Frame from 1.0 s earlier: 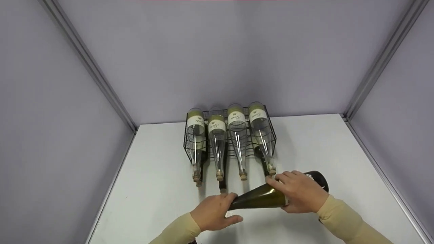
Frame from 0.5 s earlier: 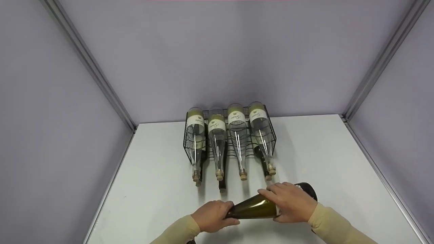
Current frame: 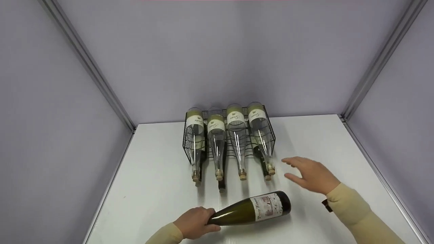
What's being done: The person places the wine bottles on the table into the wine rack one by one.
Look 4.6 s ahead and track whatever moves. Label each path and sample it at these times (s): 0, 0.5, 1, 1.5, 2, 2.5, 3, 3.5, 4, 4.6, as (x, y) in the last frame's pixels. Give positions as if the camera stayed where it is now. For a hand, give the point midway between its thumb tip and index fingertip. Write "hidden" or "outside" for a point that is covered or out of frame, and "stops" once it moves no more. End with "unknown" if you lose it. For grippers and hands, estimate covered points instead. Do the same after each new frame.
dark green wine bottle with white label: (245, 211) (228, 199) (230, 196) (234, 185) (235, 175) (237, 167) (239, 164) (240, 159) (239, 150) (240, 151)
left hand: (215, 226) (201, 221) (208, 224) (220, 216) (233, 204) (239, 193) (244, 188) (246, 184) (246, 174) (244, 176)
right hand: (283, 168) (286, 140) (273, 137) stops

